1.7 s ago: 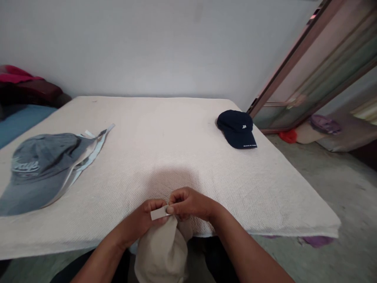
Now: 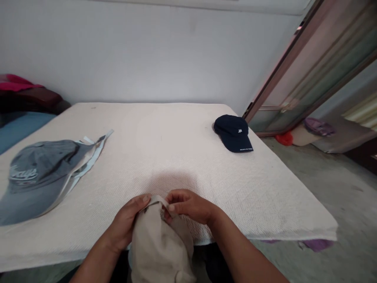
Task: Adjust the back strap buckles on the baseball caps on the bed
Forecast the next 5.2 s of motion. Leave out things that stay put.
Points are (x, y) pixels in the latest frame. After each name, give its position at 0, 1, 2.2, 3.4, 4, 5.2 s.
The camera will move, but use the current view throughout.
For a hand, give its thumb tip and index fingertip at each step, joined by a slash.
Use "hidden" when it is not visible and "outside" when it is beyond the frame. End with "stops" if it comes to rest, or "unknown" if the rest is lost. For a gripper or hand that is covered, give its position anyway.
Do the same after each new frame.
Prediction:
beige baseball cap: (160, 244) (168, 228) (194, 123) (200, 131) stops
gray baseball cap with white lettering: (39, 175) (39, 175) (39, 175) (39, 175) (39, 175) (99, 161)
left hand: (153, 198)/(158, 203) (145, 189)/(153, 189) (133, 163)/(145, 158) (64, 202)/(52, 203) (36, 221)/(22, 227) (115, 196)/(113, 203)
right hand: (170, 208)/(166, 210) (190, 173)/(186, 178) (209, 141)/(211, 137) (191, 179)/(193, 177) (159, 186)/(158, 183) (158, 176)/(149, 184)

